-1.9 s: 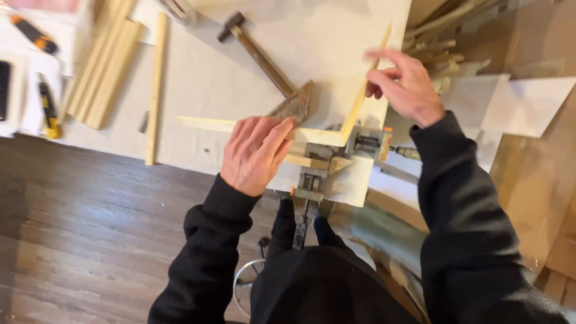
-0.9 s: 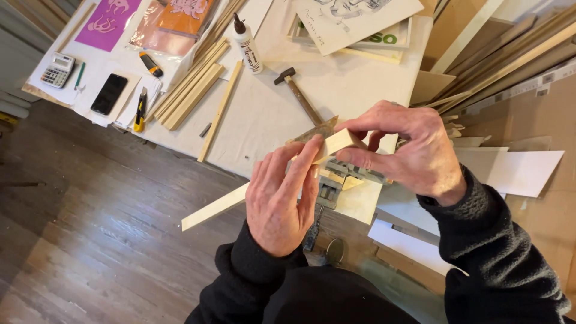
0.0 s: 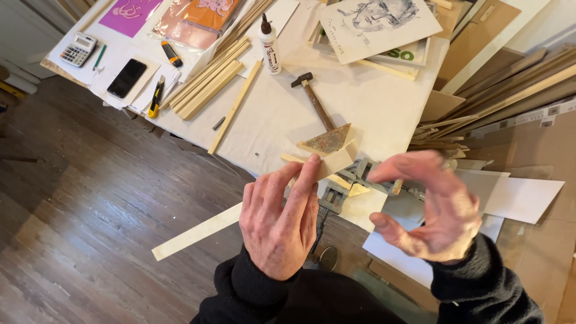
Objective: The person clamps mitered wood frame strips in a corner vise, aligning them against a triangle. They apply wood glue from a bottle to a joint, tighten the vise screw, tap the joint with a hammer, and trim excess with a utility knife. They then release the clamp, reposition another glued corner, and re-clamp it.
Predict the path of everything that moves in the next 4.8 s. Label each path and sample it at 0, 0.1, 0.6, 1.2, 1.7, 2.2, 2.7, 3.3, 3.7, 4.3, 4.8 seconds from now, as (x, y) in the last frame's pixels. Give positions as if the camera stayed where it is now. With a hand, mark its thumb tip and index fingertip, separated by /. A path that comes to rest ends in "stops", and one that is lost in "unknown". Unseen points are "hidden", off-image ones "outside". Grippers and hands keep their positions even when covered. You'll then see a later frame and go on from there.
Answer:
L-shaped wooden frame corner: (324, 167) (323, 167) (313, 167) (210, 165) (245, 108) (249, 105) (259, 103) (258, 89) (264, 88) (272, 89) (272, 89)
yellow and black utility knife: (157, 97) (157, 97) (157, 97) (157, 97) (157, 97) (157, 97) (157, 97) (157, 97) (157, 97) (157, 97) (185, 91)
left hand: (312, 187)/(311, 153) (311, 188)/(309, 153) (303, 185)/(297, 154) (177, 230)/(162, 223) (232, 163)/(223, 158) (234, 155)/(226, 148) (236, 156)/(228, 150) (243, 128)/(232, 110) (244, 131)/(240, 113) (242, 122)/(236, 113) (185, 90)/(171, 80)
right hand: (369, 212)/(404, 151) (362, 203)/(388, 146) (368, 210)/(377, 168) (388, 166)/(391, 169) (340, 151)/(331, 174) (282, 100)/(281, 115) (253, 113)/(263, 104) (281, 72)/(298, 55) (290, 43)/(299, 35) (304, 49)/(311, 42) (395, 191)/(386, 201)

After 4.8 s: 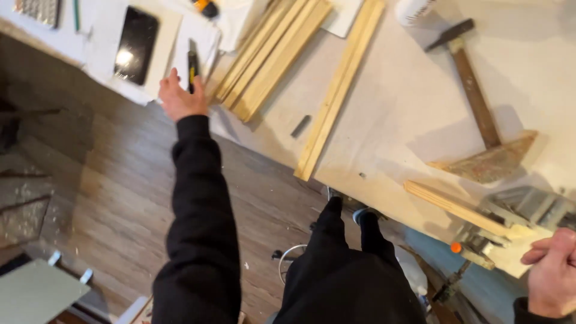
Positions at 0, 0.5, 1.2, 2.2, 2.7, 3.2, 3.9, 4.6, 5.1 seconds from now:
yellow and black utility knife: (193, 72) (315, 177) (480, 271) (492, 267) (490, 273) (498, 271) (503, 268) (520, 277) (525, 269)
left hand: (196, 79)/(171, 67) (339, 195)/(337, 170) (481, 220)/(505, 208) (477, 219)/(500, 208) (476, 219)/(501, 208) (475, 220)/(500, 210) (472, 222)/(497, 211) stops
right hand: (565, 246)/(539, 250) (449, 257)/(453, 228) (515, 245)/(535, 243) (521, 249)/(533, 229) (513, 248)/(526, 233) (523, 253)/(536, 232) (523, 249)/(535, 230) (521, 253)/(535, 235) (523, 252)/(534, 235)

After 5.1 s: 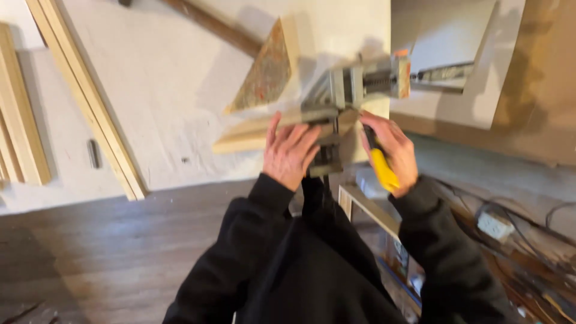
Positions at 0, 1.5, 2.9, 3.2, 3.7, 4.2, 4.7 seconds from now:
yellow and black utility knife: (378, 158) (380, 162) (123, 262) (46, 243) outside stops
long mitered wood strip: hidden hidden hidden hidden hidden (16, 71) outside
left hand: (312, 150)/(317, 130) (311, 151)/(316, 131) (127, 294)/(153, 302) (119, 294)/(137, 295) outside (20, 122)/(21, 126) outside
right hand: (363, 146)/(355, 128) (357, 157)/(350, 135) (119, 283)/(89, 271) (32, 243)/(11, 255) (6, 231)/outside (127, 211)/(128, 204) (61, 181)/(70, 170)

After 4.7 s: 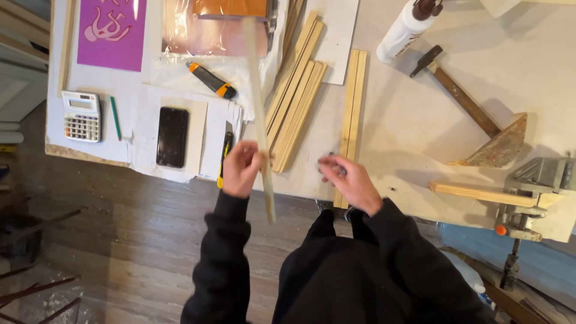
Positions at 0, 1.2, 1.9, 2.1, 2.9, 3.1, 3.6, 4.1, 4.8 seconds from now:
long mitered wood strip: (259, 121) (280, 178) (322, 179) (329, 183) (343, 234) (349, 237) (363, 239) (366, 234) (274, 305)
short mitered wood strip: hidden (314, 184) (340, 187) (343, 189) (358, 241) (365, 245) (382, 244) (386, 240) (285, 297)
white glue bottle with brown cap: (405, 31) (405, 31) (405, 31) (405, 31) (405, 31) (405, 31) (405, 31) (405, 31) (411, 75)
left hand: (259, 155)/(257, 151) (278, 178)/(290, 171) (326, 190)/(335, 179) (324, 191)/(336, 192) (377, 242)/(390, 215) (374, 245)/(389, 221) (391, 243)/(399, 223) (387, 238)/(396, 218) (290, 279)/(279, 265)
right hand: (323, 169)/(320, 162) (309, 223)/(289, 214) (356, 146)/(357, 133) (364, 154)/(366, 140) (414, 214)/(419, 196) (423, 218)/(430, 200) (438, 220)/(450, 200) (445, 221)/(449, 193) (443, 48)/(420, 42)

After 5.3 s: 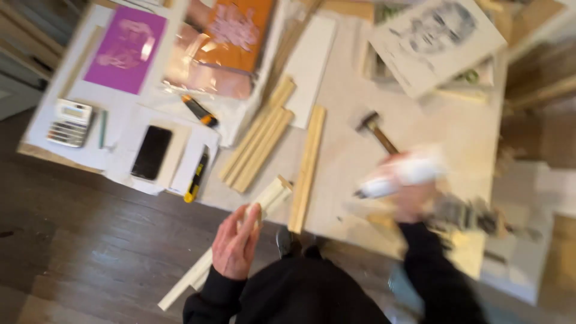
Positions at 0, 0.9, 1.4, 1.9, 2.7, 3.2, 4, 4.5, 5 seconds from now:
long mitered wood strip: (227, 241) (246, 242) (248, 243) (246, 243) (230, 260) (197, 290) (239, 218) (270, 227) (275, 229)
short mitered wood strip: (243, 238) (266, 250) (268, 252) (266, 252) (255, 266) (217, 286) (256, 226) (285, 241) (287, 244)
white glue bottle with brown cap: (403, 174) (442, 168) (449, 172) (448, 173) (405, 111) (350, 81) (348, 86) stops
left hand: (256, 234)/(255, 210) (279, 251)/(293, 227) (282, 254)/(296, 228) (281, 254)/(296, 230) (273, 266)/(285, 241) (239, 281)/(238, 253) (261, 237)/(272, 213) (289, 250)/(307, 225) (293, 253)/(313, 229)
right hand: (401, 197)/(400, 181) (475, 168)/(434, 147) (473, 178)/(442, 153) (466, 177)/(437, 152) (409, 93)/(410, 80) (339, 98)/(338, 86) (357, 197)/(346, 183) (376, 244)/(361, 222) (389, 266)/(368, 252)

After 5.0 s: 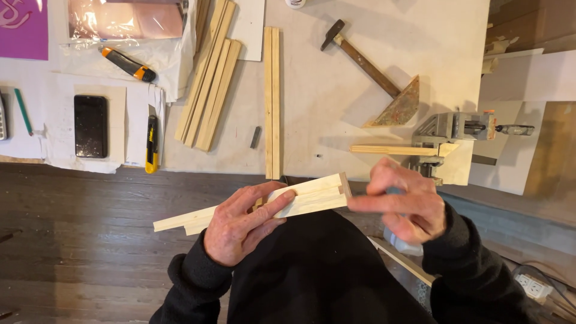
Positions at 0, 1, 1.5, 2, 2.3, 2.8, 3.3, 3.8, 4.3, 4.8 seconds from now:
right hand: (385, 211)/(358, 201) (377, 191)/(352, 177) (389, 217)/(370, 211) (372, 207)/(353, 189) (360, 222)/(339, 196) (387, 211)/(360, 184) (400, 228)/(363, 195) (398, 223)/(351, 181) (405, 229)/(361, 187) (402, 243)/(352, 196)

